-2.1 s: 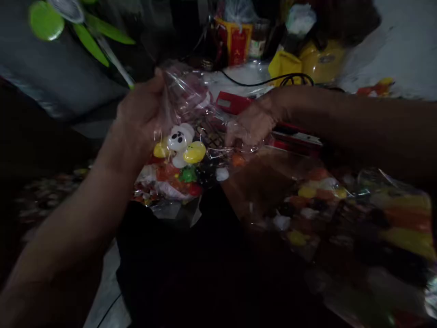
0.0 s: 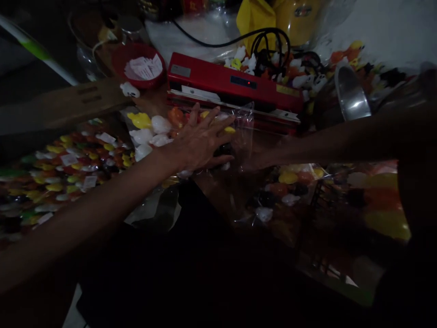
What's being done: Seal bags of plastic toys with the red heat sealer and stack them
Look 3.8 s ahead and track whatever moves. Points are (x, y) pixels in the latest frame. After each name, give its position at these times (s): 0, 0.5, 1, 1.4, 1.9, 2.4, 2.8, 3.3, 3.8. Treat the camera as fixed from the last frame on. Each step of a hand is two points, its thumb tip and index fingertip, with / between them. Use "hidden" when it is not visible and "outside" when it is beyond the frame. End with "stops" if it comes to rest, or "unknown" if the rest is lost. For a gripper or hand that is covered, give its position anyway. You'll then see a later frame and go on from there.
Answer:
clear bag of colorful plastic toys: (183, 138) (184, 140) (181, 137) (181, 145) (187, 144) (170, 145) (164, 142) (168, 140) (175, 141)
left hand: (229, 156)/(235, 140) (231, 158)/(236, 141) (233, 151)/(240, 132) (223, 77)/(226, 76) (113, 28)/(169, 81) (101, 70)/(122, 72) (108, 75)/(137, 80) (156, 86)/(163, 90) (179, 112)/(173, 95)

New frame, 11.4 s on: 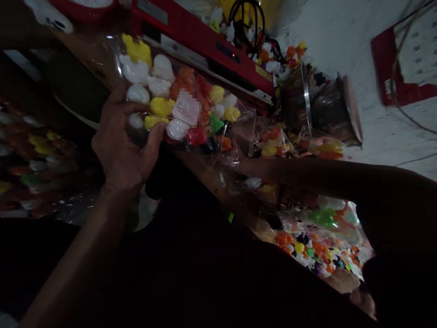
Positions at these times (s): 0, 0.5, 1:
clear bag of colorful plastic toys: (181, 102) (185, 108) (192, 110)
left hand: (162, 131)/(146, 104) (162, 131)/(150, 110) (172, 138)/(157, 126)

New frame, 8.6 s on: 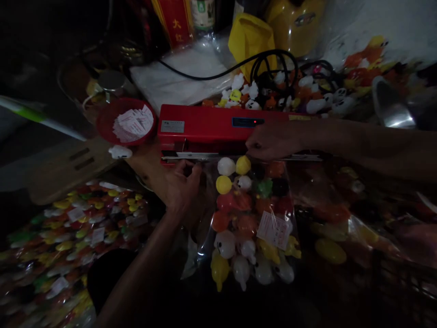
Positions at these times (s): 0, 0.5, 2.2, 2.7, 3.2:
clear bag of colorful plastic toys: (251, 219) (249, 221) hidden (248, 223) (240, 263)
left hand: (198, 165)/(197, 171) (195, 157)/(189, 162) unknown

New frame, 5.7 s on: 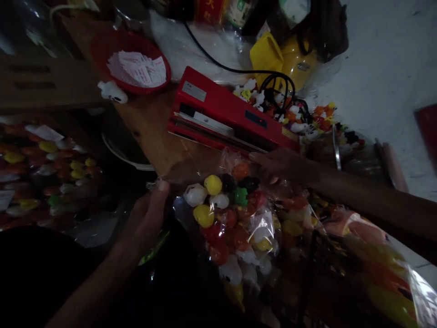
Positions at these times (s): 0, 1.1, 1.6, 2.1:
clear bag of colorful plastic toys: (232, 223) (246, 210) (241, 223) (261, 227)
left hand: (170, 173)/(184, 187) (167, 170)/(161, 218) (184, 148)/(173, 219) (164, 151)/(154, 208)

